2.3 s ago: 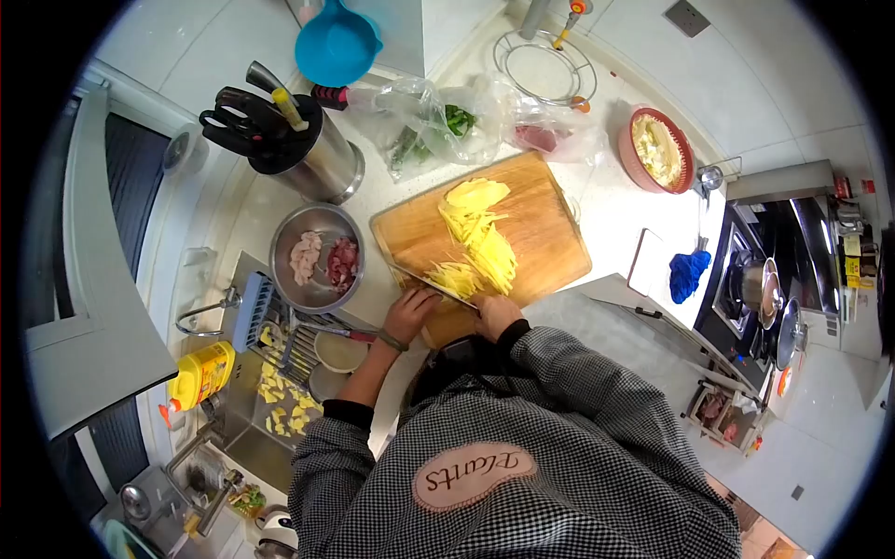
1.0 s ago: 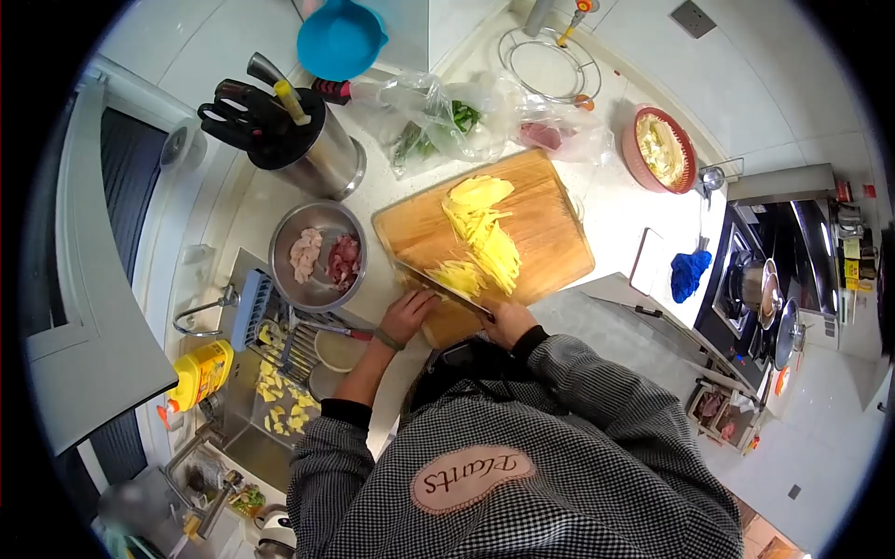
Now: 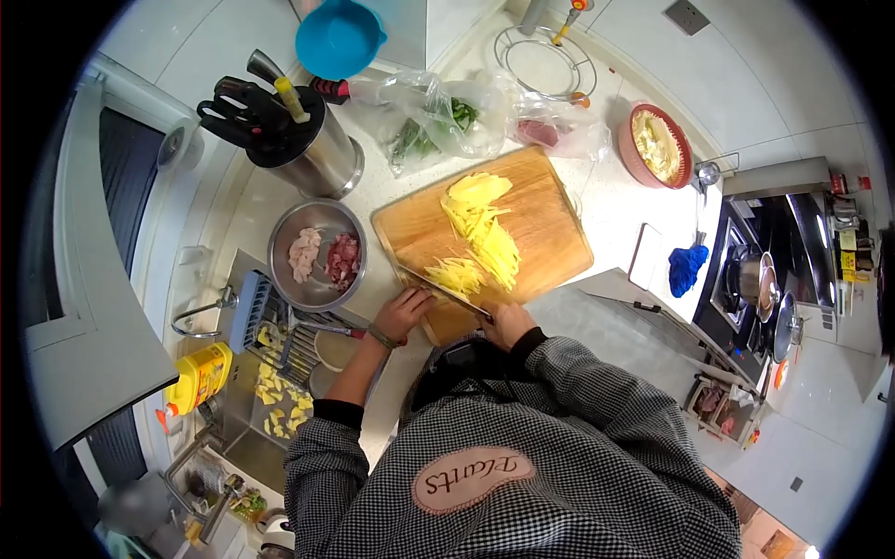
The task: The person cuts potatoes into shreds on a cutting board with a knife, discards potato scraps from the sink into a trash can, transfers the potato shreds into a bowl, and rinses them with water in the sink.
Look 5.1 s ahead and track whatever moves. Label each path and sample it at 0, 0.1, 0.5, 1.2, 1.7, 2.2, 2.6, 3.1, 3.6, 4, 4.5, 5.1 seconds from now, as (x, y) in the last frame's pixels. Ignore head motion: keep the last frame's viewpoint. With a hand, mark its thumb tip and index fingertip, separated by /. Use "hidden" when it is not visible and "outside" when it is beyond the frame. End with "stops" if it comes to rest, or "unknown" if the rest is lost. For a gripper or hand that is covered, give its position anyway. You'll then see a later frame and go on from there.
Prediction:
cleaver with wooden handle: (442, 289) (443, 293) (441, 291) (447, 293) (492, 291) (511, 289) (520, 292) (488, 297) (461, 264) (503, 238) (508, 244) (507, 244)
stack of potato slices: (477, 190) (477, 190) (477, 190) (477, 190) (477, 190) (477, 190) (483, 188) (483, 191) (426, 187) (399, 255) (456, 275) (464, 273)
pile of potato shreds: (489, 247) (489, 247) (489, 247) (489, 247) (489, 247) (489, 247) (489, 247) (489, 247) (491, 241) (511, 222) stops
left hand: (421, 309)/(432, 299) (422, 309)/(433, 300) (420, 311)/(428, 301) (421, 315)/(429, 306) (509, 325)/(517, 285) (538, 314)/(546, 270) (481, 193)/(475, 164) (486, 203)/(478, 175) (447, 202)/(438, 185) (415, 273)/(399, 255) (462, 291)/(449, 270) (468, 286)/(454, 260)
right hand: (483, 320)/(485, 315) (481, 320)/(483, 317) (480, 320)/(483, 318) (483, 320)/(484, 311) (539, 317)/(541, 289) (557, 308)/(557, 288) (573, 318)/(578, 298) (532, 322)/(535, 303) (493, 299)/(496, 297) (521, 284)/(523, 281) (538, 279)/(544, 280) (537, 283)/(538, 276)

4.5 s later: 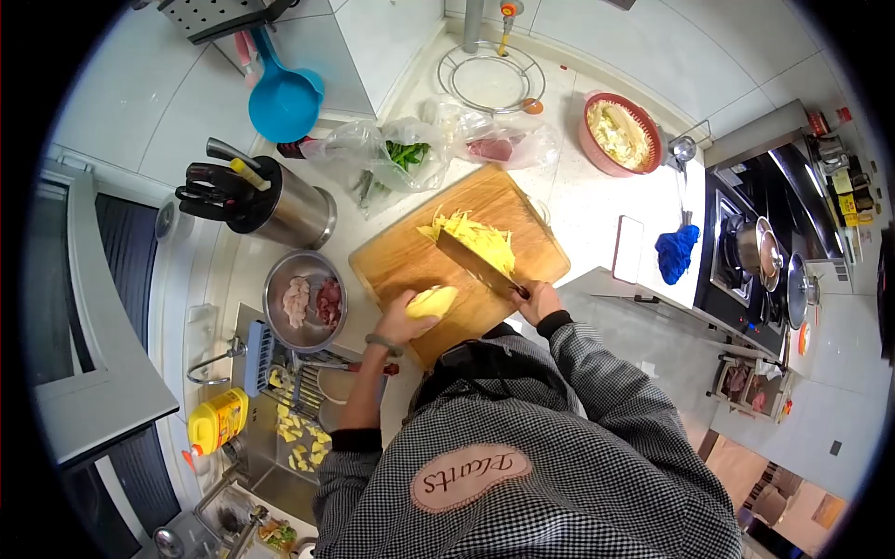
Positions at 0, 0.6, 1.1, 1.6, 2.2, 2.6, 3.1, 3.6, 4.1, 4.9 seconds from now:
stack of potato slices: (432, 302) (440, 299) (443, 297) (442, 297) (442, 298) (440, 301) (452, 297) stops
left hand: (435, 317)/(423, 298) (442, 311)/(425, 289) (455, 302)/(439, 282) (460, 296)/(451, 285) (456, 305)/(433, 278) (439, 319)/(423, 288) (448, 314)/(447, 280) (452, 315)/(448, 280) (464, 307)/(448, 279) (449, 304)/(447, 293)

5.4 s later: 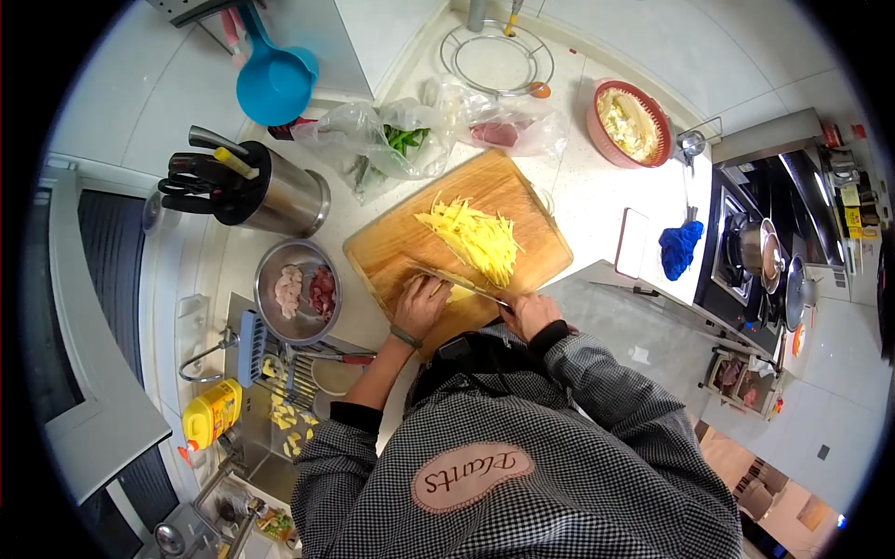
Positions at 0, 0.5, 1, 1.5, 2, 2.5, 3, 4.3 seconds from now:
cleaver with wooden handle: (459, 284) (458, 276) (450, 279) (448, 278) (454, 282) (446, 282) (451, 276) (439, 277)
right hand: (501, 308)/(500, 295) (499, 301)/(498, 296) (492, 302)/(491, 294) (489, 304)/(491, 299) (498, 310)/(496, 299) (488, 309)/(486, 299) (494, 302)/(497, 296) (482, 303)/(485, 297)

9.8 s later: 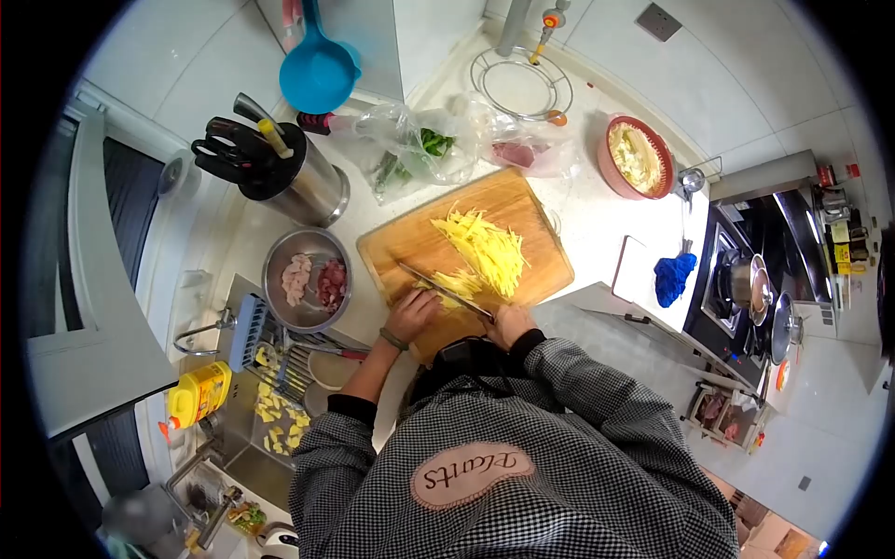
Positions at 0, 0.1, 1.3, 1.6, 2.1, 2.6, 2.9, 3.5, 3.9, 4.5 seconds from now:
cleaver with wooden handle: (445, 289) (444, 291) (439, 287) (433, 289) (437, 290) (438, 291) (428, 286) stops
left hand: (435, 309)/(438, 301) (434, 309)/(437, 300) (428, 311)/(435, 301) (426, 309)/(434, 299) (427, 307)/(431, 299) (424, 309)/(432, 301) (424, 309)/(432, 300) (419, 309)/(430, 299) stops
right hand: (486, 323)/(489, 314) (482, 322)/(486, 314) (475, 319)/(480, 313) (472, 319)/(475, 314) (473, 317)/(480, 314) (479, 324)/(483, 318) (469, 318)/(469, 311) (463, 323)/(467, 313) stops

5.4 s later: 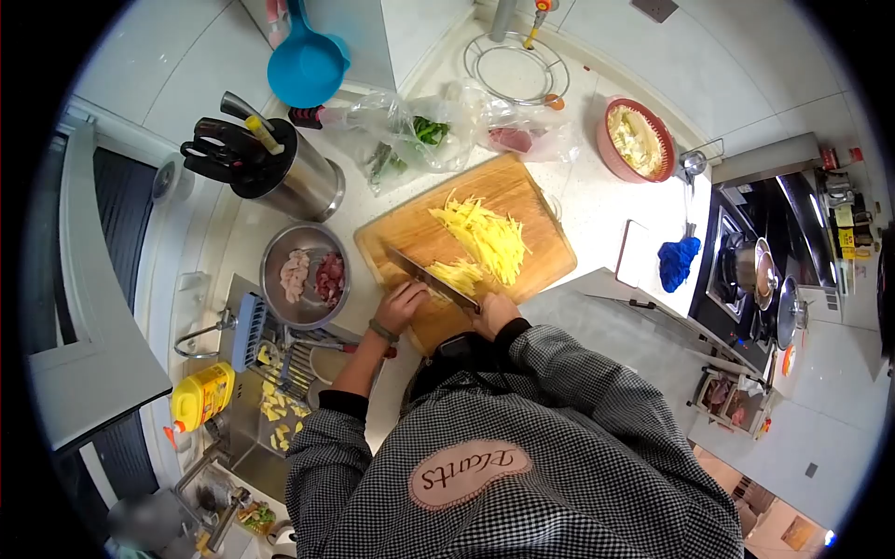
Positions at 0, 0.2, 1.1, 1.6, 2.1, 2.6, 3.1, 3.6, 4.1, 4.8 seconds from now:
cleaver with wooden handle: (429, 278) (427, 278) (428, 278) (429, 285) (450, 263) (487, 286) (504, 285) (493, 273) (471, 233) (525, 222)
left hand: (418, 301)/(425, 293) (419, 302)/(423, 295) (417, 305)/(421, 299) (412, 312)/(413, 309) (459, 300)/(460, 272) (521, 305)/(525, 263) (447, 251)/(435, 223) (396, 243)/(408, 225) (388, 276)/(377, 256) (498, 248)/(479, 215)
right hand: (466, 311)/(479, 311) (459, 311)/(475, 312) (463, 317)/(476, 307) (462, 315)/(480, 311) (500, 296)/(511, 283) (532, 307)/(539, 280) (559, 310)/(560, 295) (532, 302)/(538, 297) (488, 273)/(496, 273) (551, 263)/(544, 281)

